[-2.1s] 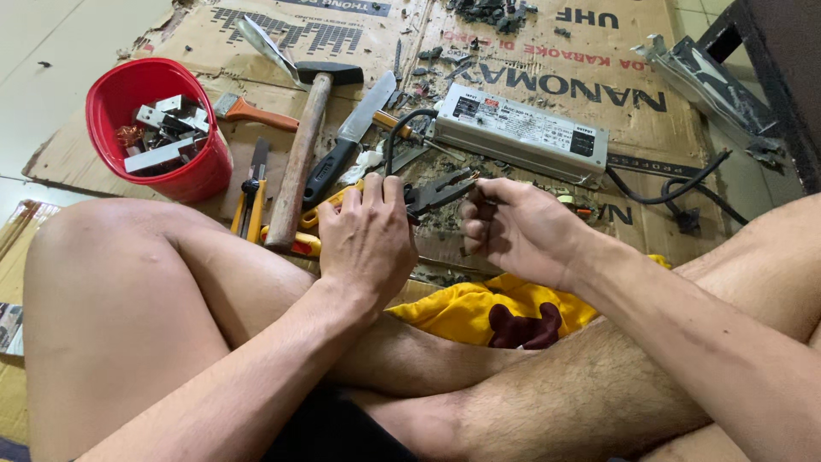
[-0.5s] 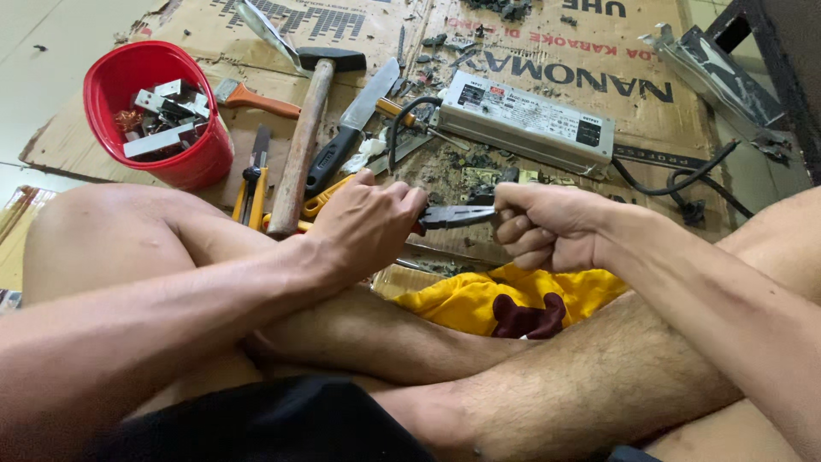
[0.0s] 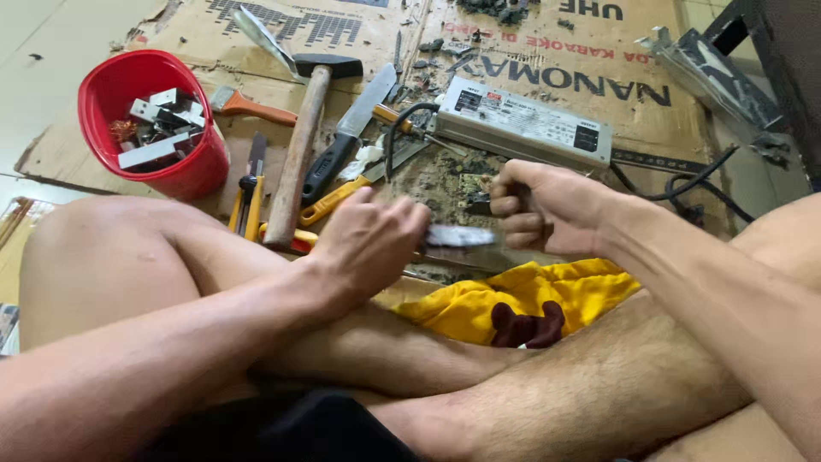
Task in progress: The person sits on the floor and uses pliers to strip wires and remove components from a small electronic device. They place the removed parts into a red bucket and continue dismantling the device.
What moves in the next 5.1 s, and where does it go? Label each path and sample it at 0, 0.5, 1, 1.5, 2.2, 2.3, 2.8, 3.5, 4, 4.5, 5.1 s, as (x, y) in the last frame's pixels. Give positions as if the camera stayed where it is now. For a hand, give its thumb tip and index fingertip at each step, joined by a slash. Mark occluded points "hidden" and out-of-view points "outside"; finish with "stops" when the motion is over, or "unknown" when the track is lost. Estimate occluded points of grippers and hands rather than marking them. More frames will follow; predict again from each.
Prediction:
red and black pliers: (432, 236) (419, 207) (421, 210) (423, 198) (450, 187) (452, 192) (413, 210) (407, 218) (413, 222) (394, 222) (385, 178)
small copper-wound component: (491, 184) (482, 150) (484, 155) (485, 157) (506, 161) (509, 178) (469, 188) (466, 200) (472, 202) (466, 202) (481, 168)
left hand: (407, 240)/(411, 227) (435, 229)/(429, 243) (427, 231)/(420, 245) (424, 222)/(406, 239) (430, 193)/(415, 196) (420, 203)/(406, 201) (389, 231)/(380, 233) (384, 230)/(373, 228) (389, 226)/(380, 233) (369, 215)/(362, 219) (374, 204)/(358, 201)
right hand: (490, 187)/(505, 192) (490, 161)/(482, 174) (487, 162)/(480, 175) (484, 167)/(477, 182) (506, 169)/(506, 181) (514, 168)/(515, 178) (476, 207)/(470, 165) (470, 204)/(474, 200) (471, 195)/(470, 210) (471, 197)/(461, 204) (480, 181)/(480, 174)

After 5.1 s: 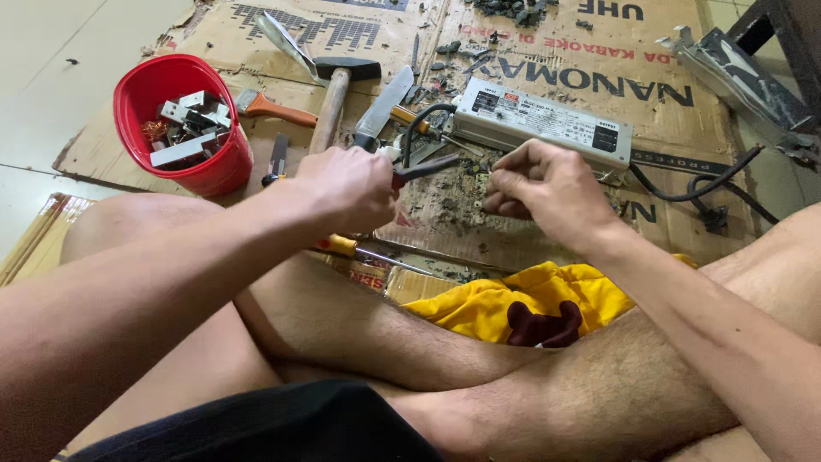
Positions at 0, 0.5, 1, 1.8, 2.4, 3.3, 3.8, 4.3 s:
red and black pliers: (399, 177) (423, 203) (423, 199) (432, 173) (436, 185) (450, 192) (433, 190) (422, 209)
small copper-wound component: (494, 167) (487, 161) (482, 165) (501, 147) (497, 163) (504, 146) (496, 165) (489, 159)
left hand: (388, 203)/(373, 200) (429, 221)/(419, 231) (425, 216)/(408, 229) (432, 181)/(411, 179) (434, 199)/(413, 208) (457, 210)/(443, 226) (415, 206)/(406, 207) (445, 229)/(423, 244)
right hand: (493, 180)/(493, 173) (478, 176)/(485, 165) (479, 176)/(482, 176) (506, 142)/(506, 157) (506, 170)/(500, 183) (511, 147)/(495, 176) (502, 163)/(509, 180) (496, 160)/(487, 160)

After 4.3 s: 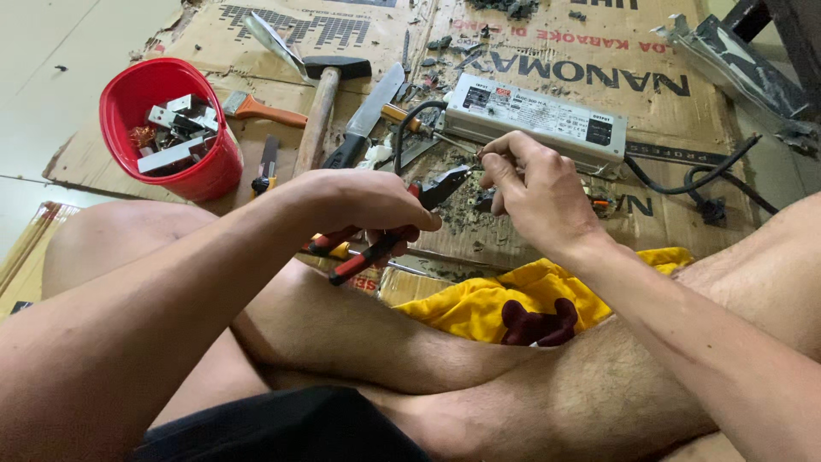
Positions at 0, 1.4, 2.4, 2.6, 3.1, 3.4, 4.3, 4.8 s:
red and black pliers: (412, 209) (438, 204) (439, 199) (438, 198) (435, 187) (448, 172) stops
small copper-wound component: (478, 157) (492, 144) (492, 141) (490, 139) (488, 137) (502, 124) (499, 119) hidden
left hand: (435, 229)/(413, 245) (467, 206)/(459, 243) (465, 212)/(450, 234) (463, 211)/(448, 235) (456, 198)/(441, 229) (458, 182)/(444, 209) (470, 182)/(448, 213) (448, 178)/(426, 153)
right hand: (486, 158)/(477, 157) (502, 143)/(507, 140) (502, 131)/(503, 139) (495, 136)/(499, 141) (495, 135)/(499, 150) (516, 114)/(498, 142) (530, 122)/(503, 142) (500, 155)/(510, 153)

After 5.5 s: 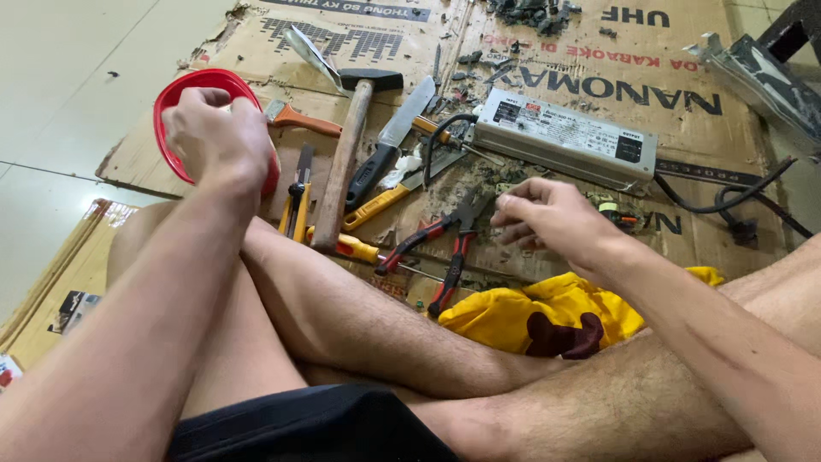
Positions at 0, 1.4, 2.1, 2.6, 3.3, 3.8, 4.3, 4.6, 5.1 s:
small orange-handled screwdriver: (453, 140) (456, 147) (495, 236) (489, 227) (482, 217) hidden hidden hidden (506, 220)
circuit board with dark potting: (571, 212) (560, 214) (531, 253) (539, 221) (527, 217) (530, 226) (524, 221) (536, 224) (536, 224)
left hand: (246, 116)/(239, 101) (440, 141)/(451, 140) (487, 250)/(482, 265) (496, 214)/(496, 230) (473, 210)/(478, 213) (516, 238)/(503, 239) (512, 248)/(512, 248) (510, 230)/(492, 237) (505, 227)/(506, 233)
right hand: (499, 198)/(500, 202) (537, 256)/(549, 213) (524, 290)/(525, 238) (511, 256)/(533, 221) (509, 254)/(531, 218) (525, 260)/(532, 220) (534, 247)/(536, 216) (518, 251)/(534, 217) (513, 247)/(533, 217)

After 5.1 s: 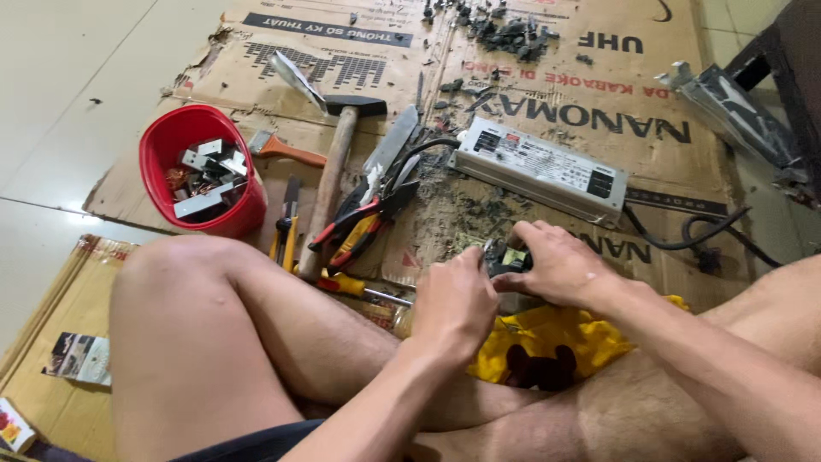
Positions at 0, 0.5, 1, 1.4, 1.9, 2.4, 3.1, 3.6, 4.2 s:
small orange-handled screwdriver: (482, 259) (425, 246) (423, 247) (412, 250) hidden hidden hidden (453, 265) hidden
small pried-off electronic part: hidden (475, 230) (467, 208) hidden hidden hidden hidden hidden hidden
left hand: (479, 270)/(482, 272) (419, 254)/(430, 249) (417, 255)/(424, 256) (414, 256)/(420, 263) (449, 266)/(457, 270) (454, 276)/(455, 286) (479, 291)/(467, 298) (451, 275)/(455, 284) (482, 250)/(474, 264)
right hand: (490, 283)/(509, 251) (468, 252)/(478, 243) (459, 223)/(464, 229) (267, 147)/(273, 146) (494, 278)/(504, 244) (486, 276)/(504, 245) (489, 275)/(507, 248) (491, 276)/(511, 248) (502, 279)/(507, 259)

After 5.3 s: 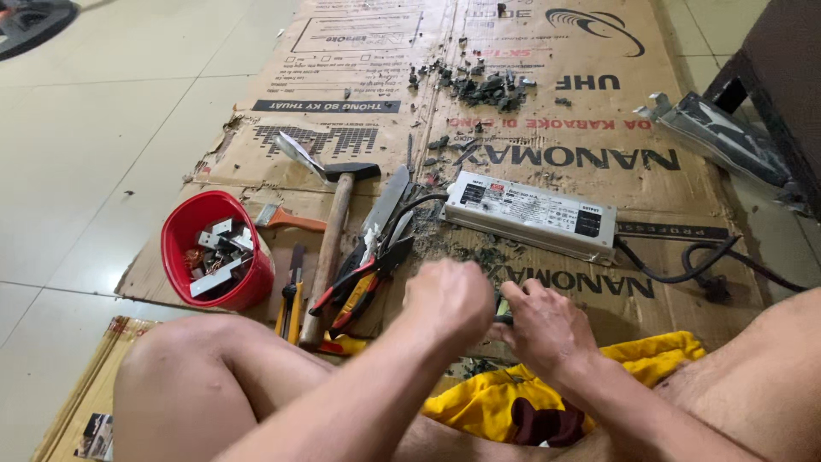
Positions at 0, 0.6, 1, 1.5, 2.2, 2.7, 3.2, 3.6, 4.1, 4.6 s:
circuit board with dark potting: (504, 308) (500, 309) (501, 310) (501, 311) (498, 310) (487, 312) (486, 319) (497, 319) (503, 317) (490, 317)
left hand: (471, 295)/(459, 312) (455, 327)/(455, 338) (476, 319)/(462, 333) (458, 329)/(456, 335) (458, 335)/(460, 343) (454, 340)/(462, 328) (450, 337)/(462, 329) (446, 338)/(461, 336) (476, 278)/(455, 305) (448, 349)/(459, 345)
right hand: (491, 333)/(506, 300) (488, 329)/(509, 304) (497, 330)/(508, 310) (490, 328)/(506, 303) (486, 332)/(510, 303) (451, 306)/(454, 291) (449, 285)/(463, 293) (464, 280)/(472, 266) (470, 299)/(464, 311) (454, 296)/(454, 298)

